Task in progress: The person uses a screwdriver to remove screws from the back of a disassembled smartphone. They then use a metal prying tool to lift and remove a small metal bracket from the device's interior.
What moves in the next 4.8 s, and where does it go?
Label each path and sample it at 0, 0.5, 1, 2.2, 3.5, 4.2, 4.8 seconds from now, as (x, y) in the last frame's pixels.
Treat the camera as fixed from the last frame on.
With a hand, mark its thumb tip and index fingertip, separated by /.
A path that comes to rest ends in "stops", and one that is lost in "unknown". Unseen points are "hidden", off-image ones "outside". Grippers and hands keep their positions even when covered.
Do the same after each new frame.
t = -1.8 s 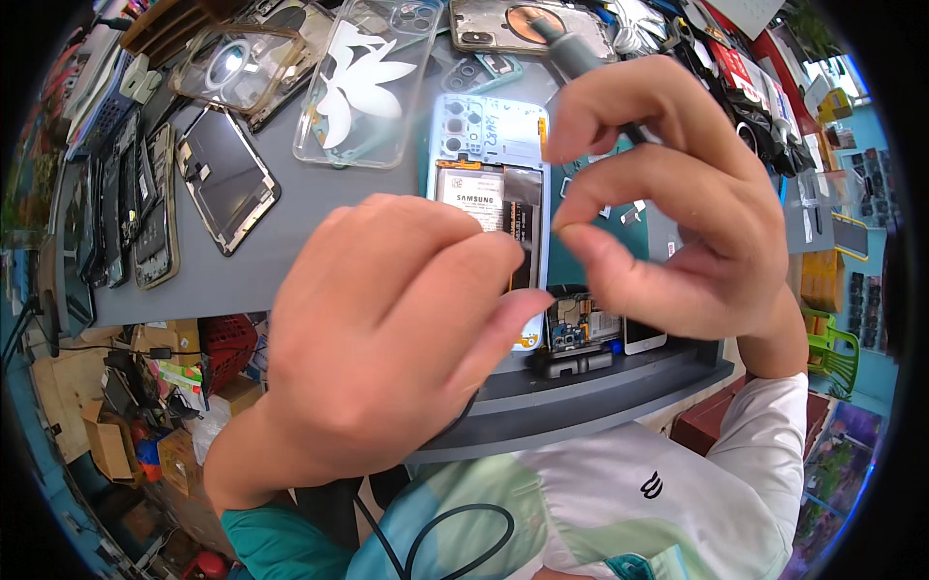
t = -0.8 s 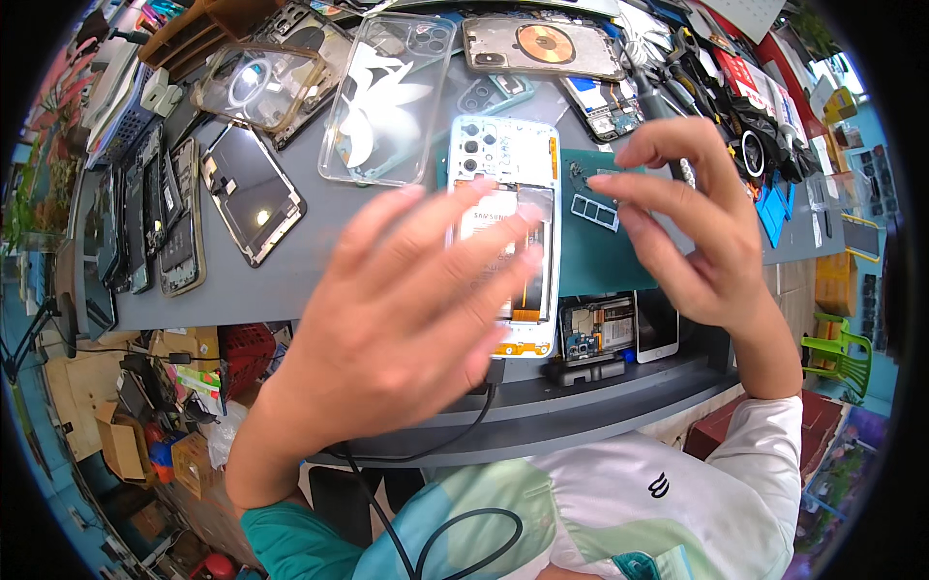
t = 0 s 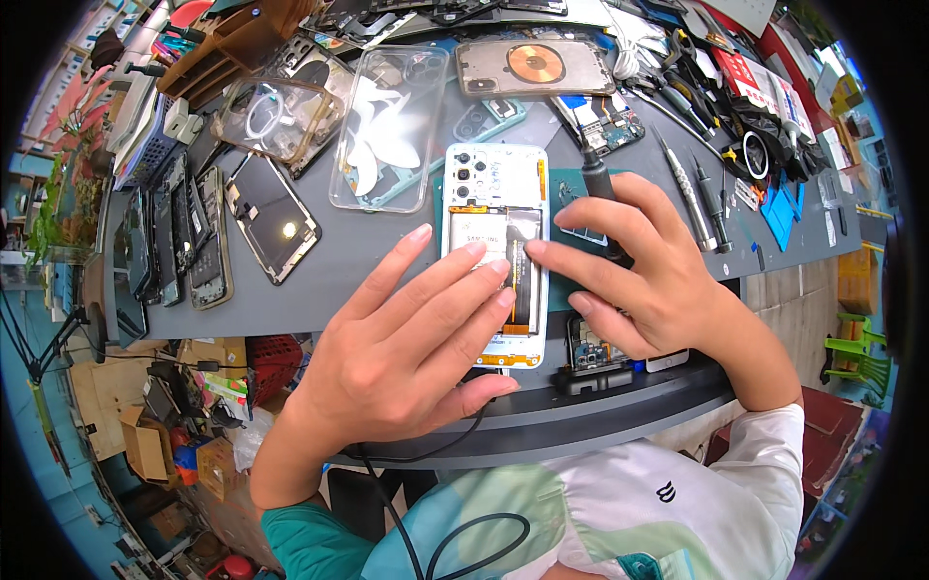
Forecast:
dark gray precision screwdriver: (599, 186) (604, 175) (618, 174) (652, 347) (559, 393) (532, 374) (531, 372)
left hand: (504, 384)/(503, 293) (484, 297)/(493, 225) (468, 253)/(495, 219) (479, 387)/(474, 359) (487, 388)/(483, 300) (431, 394)/(483, 298) (435, 396)/(495, 304)
right hand: (585, 300)/(547, 247) (571, 302)/(539, 227) (577, 300)/(554, 222) (683, 358)/(710, 294) (587, 402)/(568, 399) (593, 369)/(546, 359) (585, 383)/(541, 380)

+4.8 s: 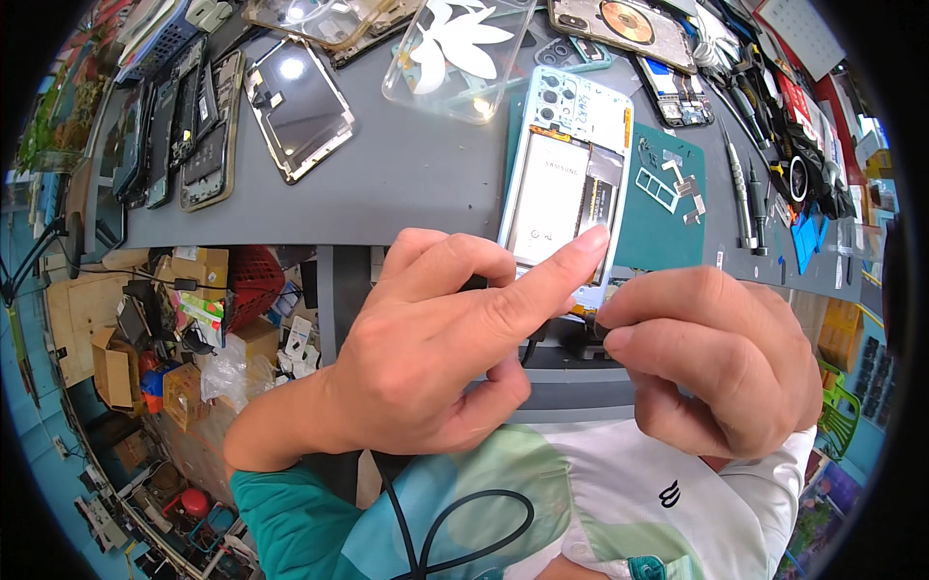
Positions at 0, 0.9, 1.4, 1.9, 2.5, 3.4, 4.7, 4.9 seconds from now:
left hand: (465, 340)/(571, 241) (507, 305)/(487, 302) (525, 283)/(551, 278) (510, 289)/(535, 277) (508, 293)/(533, 279) (516, 283)/(543, 276) stops
right hand: (644, 349)/(629, 334) (598, 363)/(586, 303) (624, 343)/(595, 309) (602, 388)/(579, 334) (577, 371)/(575, 309) (592, 346)/(608, 286) (587, 340)/(596, 286) (579, 335)/(589, 295)

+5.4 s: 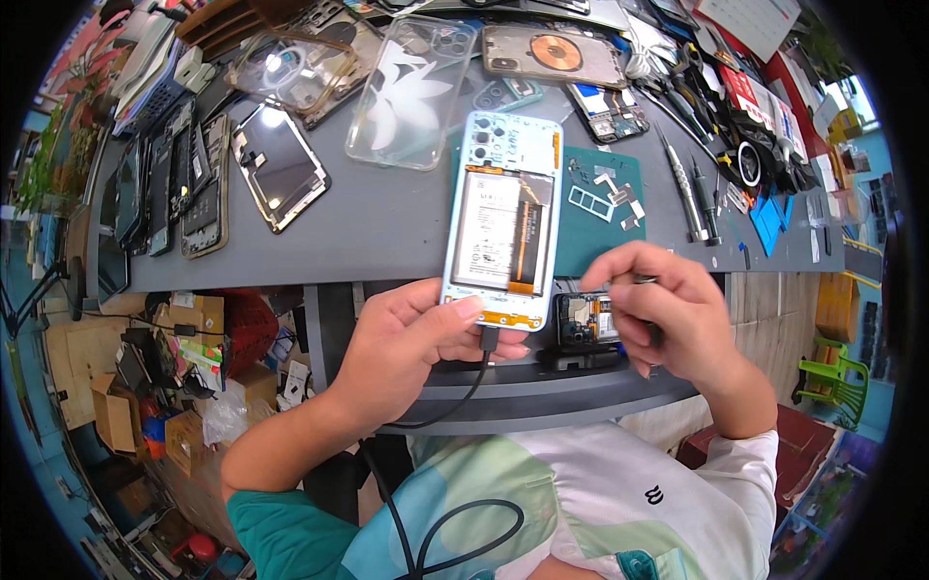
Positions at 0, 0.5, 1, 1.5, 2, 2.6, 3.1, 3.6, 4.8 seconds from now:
light blue opened Samsung smartphone: (505, 217) (493, 188) (497, 194) (506, 197) stops
dark gray precision screwdriver: (649, 297) (613, 252) (692, 185) (675, 170) (678, 170) (676, 169) (675, 169) (685, 169) (578, 312)
left hand: (469, 302)/(499, 293) (451, 283)/(491, 269) (470, 282)/(486, 283) (438, 256)/(421, 255) (559, 173)/(562, 154) (573, 172)/(573, 157) (557, 151)/(579, 140) (450, 223)/(494, 171) (481, 318)/(467, 190)
right hand: (616, 279)/(586, 282) (551, 235)/(541, 262) (749, 133)/(689, 142) (689, 172)/(694, 145) (691, 175)/(696, 148) unknown

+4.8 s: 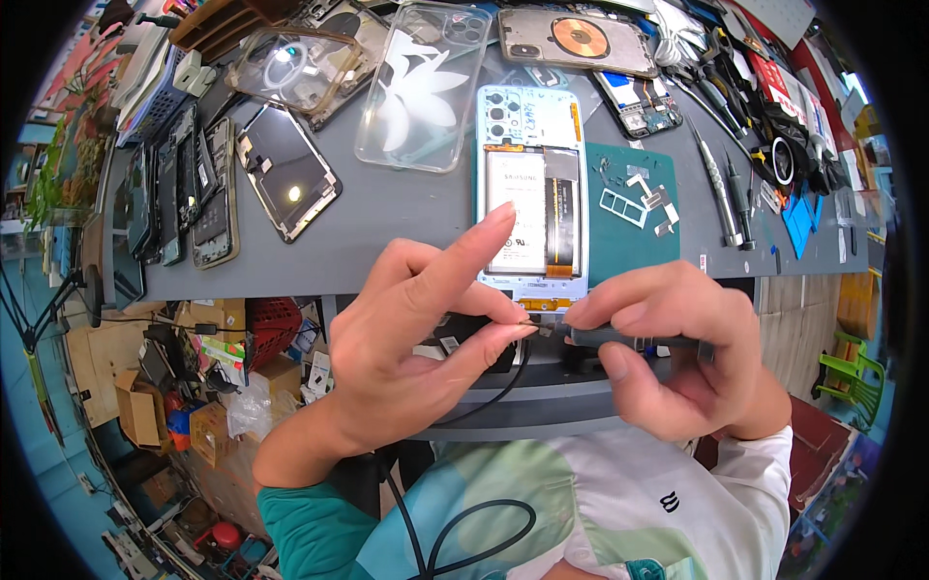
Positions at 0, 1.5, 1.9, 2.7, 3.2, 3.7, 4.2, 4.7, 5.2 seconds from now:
dark gray precision screwdriver: (610, 335) (564, 318) (563, 313) (583, 285) (584, 286) (579, 288) (573, 295) (589, 296) (571, 301)
left hand: (507, 329)/(492, 198) (484, 317)/(508, 233) (471, 304)/(463, 311) (501, 281)/(515, 326) stops
right hand: (604, 350)/(616, 315) (581, 331)/(558, 308) (578, 330)/(554, 304) (566, 321)/(560, 248) (556, 319)/(555, 245) (543, 344)/(539, 256) (538, 335)/(533, 252) (557, 317)/(556, 250) (546, 325)/(531, 269)

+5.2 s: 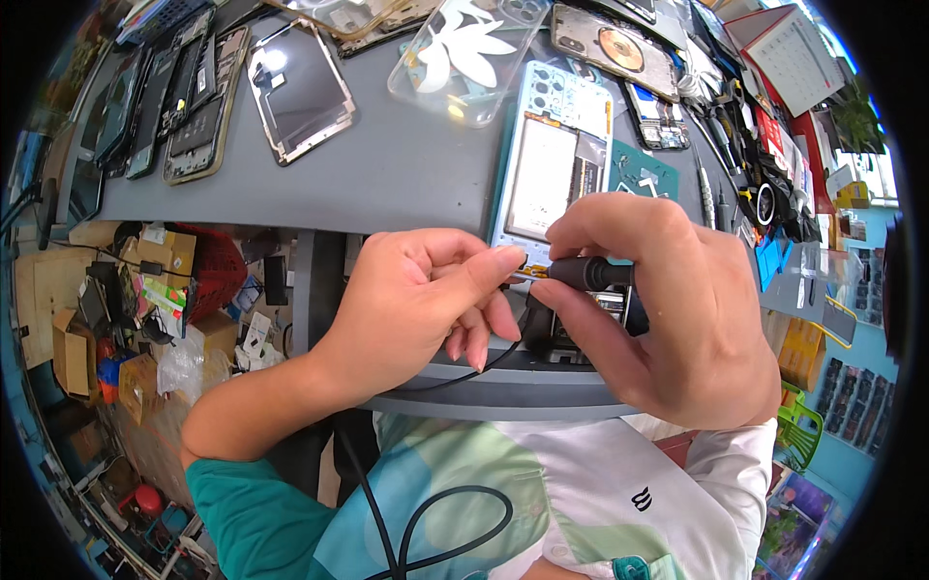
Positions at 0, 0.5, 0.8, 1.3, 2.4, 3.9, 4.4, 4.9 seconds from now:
dark gray precision screwdriver: (592, 273) (707, 96) (685, 128) (673, 113) (549, 155) (644, 267) (559, 275) (539, 259)
left hand: (507, 253)/(507, 292) (493, 256)/(493, 292) (465, 248)/(467, 287) (454, 236)/(460, 267) (475, 252)/(486, 230) (481, 288)/(503, 266) (469, 281)/(489, 250) (455, 286)/(493, 254)
right hand: (552, 297)/(570, 230) (692, 172)/(689, 153) (651, 192)/(656, 180) (647, 197)/(657, 193) (542, 274)/(526, 241) (630, 271)/(649, 231) (550, 299)/(585, 261) (544, 280)/(560, 248)

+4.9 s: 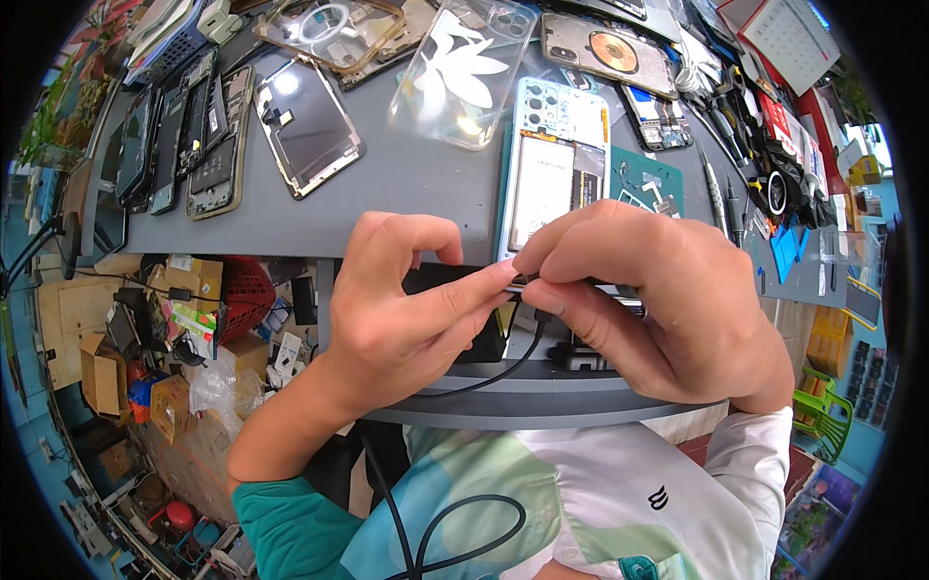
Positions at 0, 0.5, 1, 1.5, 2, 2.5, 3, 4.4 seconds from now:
dark gray precision screwdriver: (540, 275) (520, 272) (550, 268) (563, 262) (557, 263) (547, 275) (557, 268) (539, 271)
left hand: (471, 301)/(503, 270) (480, 309)/(482, 270) (519, 297)/(524, 304) (525, 289)/(525, 310) (524, 289)/(525, 309) (523, 292)/(526, 308) (520, 290)/(525, 305) (513, 295)/(522, 302)
right hand: (549, 294)/(556, 265) (550, 313)/(547, 278) (544, 303)/(549, 240) (546, 304)/(553, 234) (519, 300)/(545, 233) (518, 322)/(529, 246) (540, 313)/(549, 236) (509, 308)/(515, 240)

